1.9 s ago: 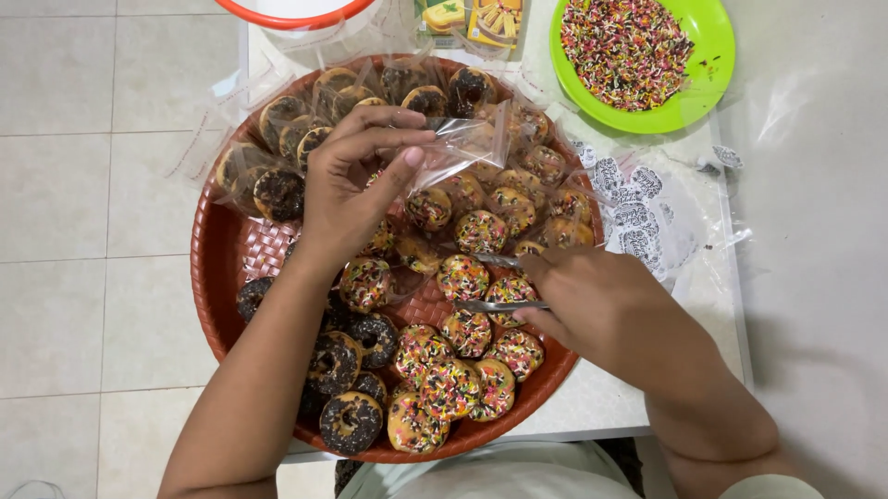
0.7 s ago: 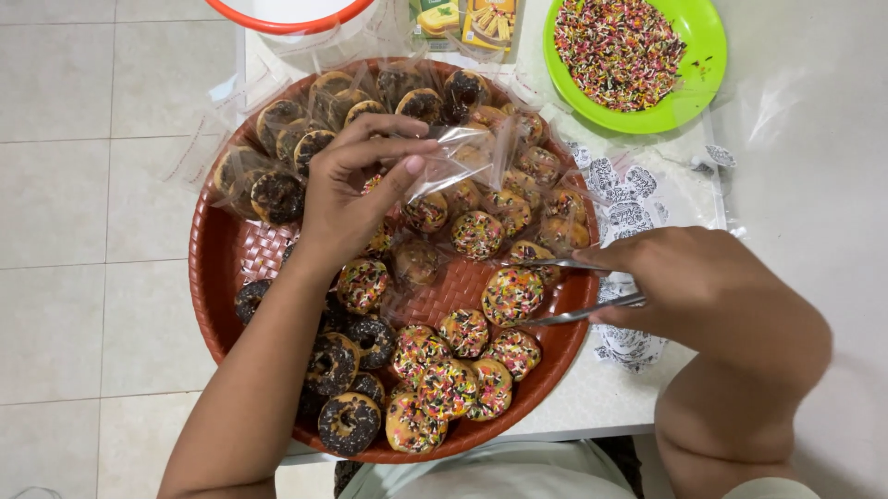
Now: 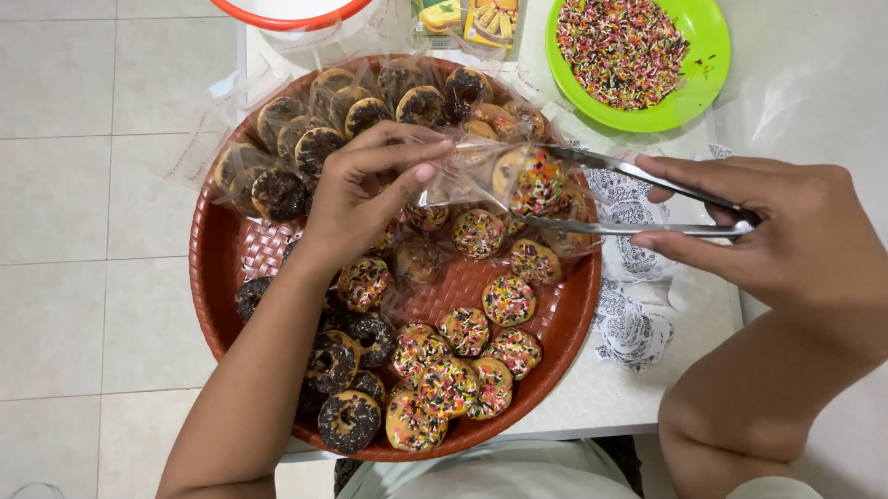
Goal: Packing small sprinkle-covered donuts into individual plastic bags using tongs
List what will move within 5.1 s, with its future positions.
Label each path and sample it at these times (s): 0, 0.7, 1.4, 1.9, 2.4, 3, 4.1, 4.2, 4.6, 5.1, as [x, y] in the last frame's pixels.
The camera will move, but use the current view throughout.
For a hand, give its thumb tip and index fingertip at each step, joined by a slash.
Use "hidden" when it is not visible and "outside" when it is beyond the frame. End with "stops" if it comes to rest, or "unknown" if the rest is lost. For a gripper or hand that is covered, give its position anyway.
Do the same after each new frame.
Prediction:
metal tongs: [641, 197] [640, 205] [622, 194] [608, 271] [629, 257] [567, 173] [494, 198] [492, 196] [477, 189] [475, 175]
clear plastic bag: [475, 173] [478, 189] [460, 181] [443, 161] [440, 161] [443, 165] [456, 186] [457, 186] [449, 179] [448, 165]
rainbow sprinkle donut: [529, 180] [524, 195] [518, 184] [519, 283] [515, 297] stops
left hand: [434, 171]/[447, 147] [446, 196]/[461, 159] [449, 200]/[450, 140] [438, 177]/[426, 111] [438, 184]/[406, 95] [437, 183]/[415, 109] [451, 208]/[460, 148] [449, 211]/[454, 147] [439, 189]/[435, 129] [442, 179]/[432, 135]
right hand: [644, 245]/[644, 164] [646, 253]/[632, 168] [627, 241]/[622, 162] [620, 306]/[580, 238] [637, 289]/[602, 221] [600, 184]/[579, 166] [514, 215]/[512, 185] [512, 218]/[514, 183] [507, 203]/[540, 135] [476, 204]/[489, 219]

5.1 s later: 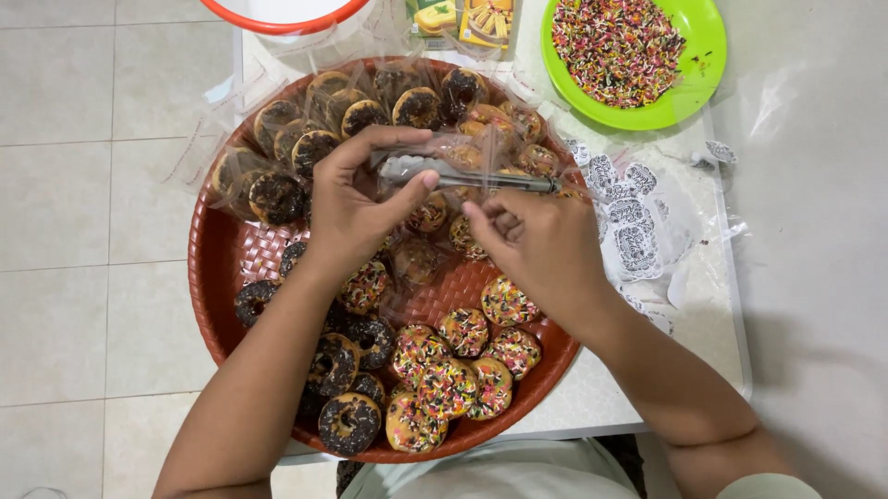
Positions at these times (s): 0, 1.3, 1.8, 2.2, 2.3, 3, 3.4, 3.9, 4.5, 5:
metal tongs: [472, 176] [479, 188] [494, 171] [493, 208] [500, 204] [512, 175] [647, 204] [611, 284] [525, 268] [572, 238]
clear plastic bag: [444, 166] [445, 175] [458, 179] [461, 182] [462, 182] [466, 171] [445, 154] stops
rainbow sprinkle donut: [509, 298] [509, 298] [509, 298] [509, 298] [509, 298] [509, 298] [509, 298] [509, 298] [461, 281] [476, 252]
left hand: [439, 180]/[428, 136] [433, 184]/[427, 141] [442, 199]/[432, 128] [420, 180]/[440, 126] [430, 186]/[441, 128] [430, 174]/[435, 147] [399, 147]/[403, 135] stops
right hand: [473, 204]/[486, 220] [513, 214]/[495, 185] [525, 191]/[512, 173] [520, 222]/[502, 203] [527, 217]/[509, 202] [546, 199]/[533, 157] [680, 240]/[659, 179] [629, 315]/[586, 255] [543, 282]/[517, 242] [597, 261]/[552, 212]

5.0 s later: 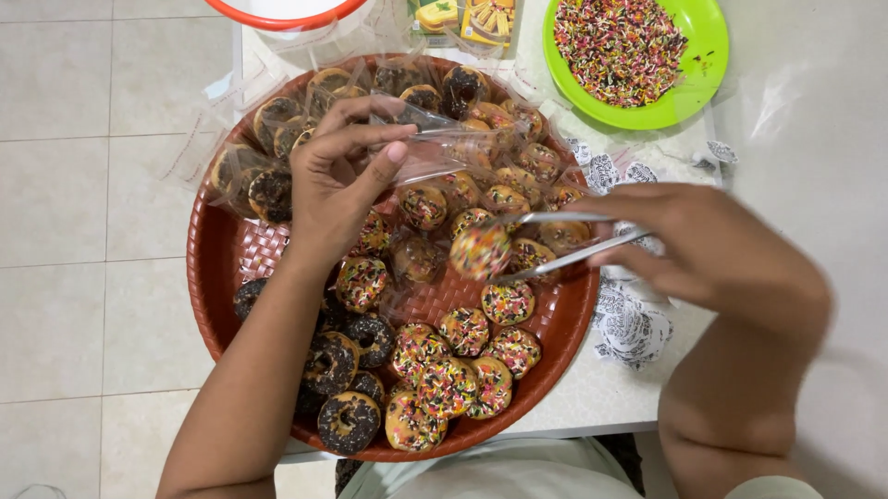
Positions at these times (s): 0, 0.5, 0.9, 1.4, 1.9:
metal tongs: [576, 237] [626, 166] [607, 150] [595, 162] [564, 182]
clear plastic bag: [447, 150] [450, 151] [448, 143] [449, 152] [429, 169]
rainbow sprinkle donut: [480, 251] [512, 155] [493, 126] [481, 150] [459, 172]
left hand: [403, 145]/[409, 130] [407, 149]/[414, 131] [409, 147]/[411, 126] [423, 170]/[332, 56] [442, 199]/[397, 94]
right hand: [600, 260]/[556, 211] [651, 211]/[654, 138] [627, 191]/[640, 120] [623, 200]/[623, 131] [600, 214]/[583, 156]

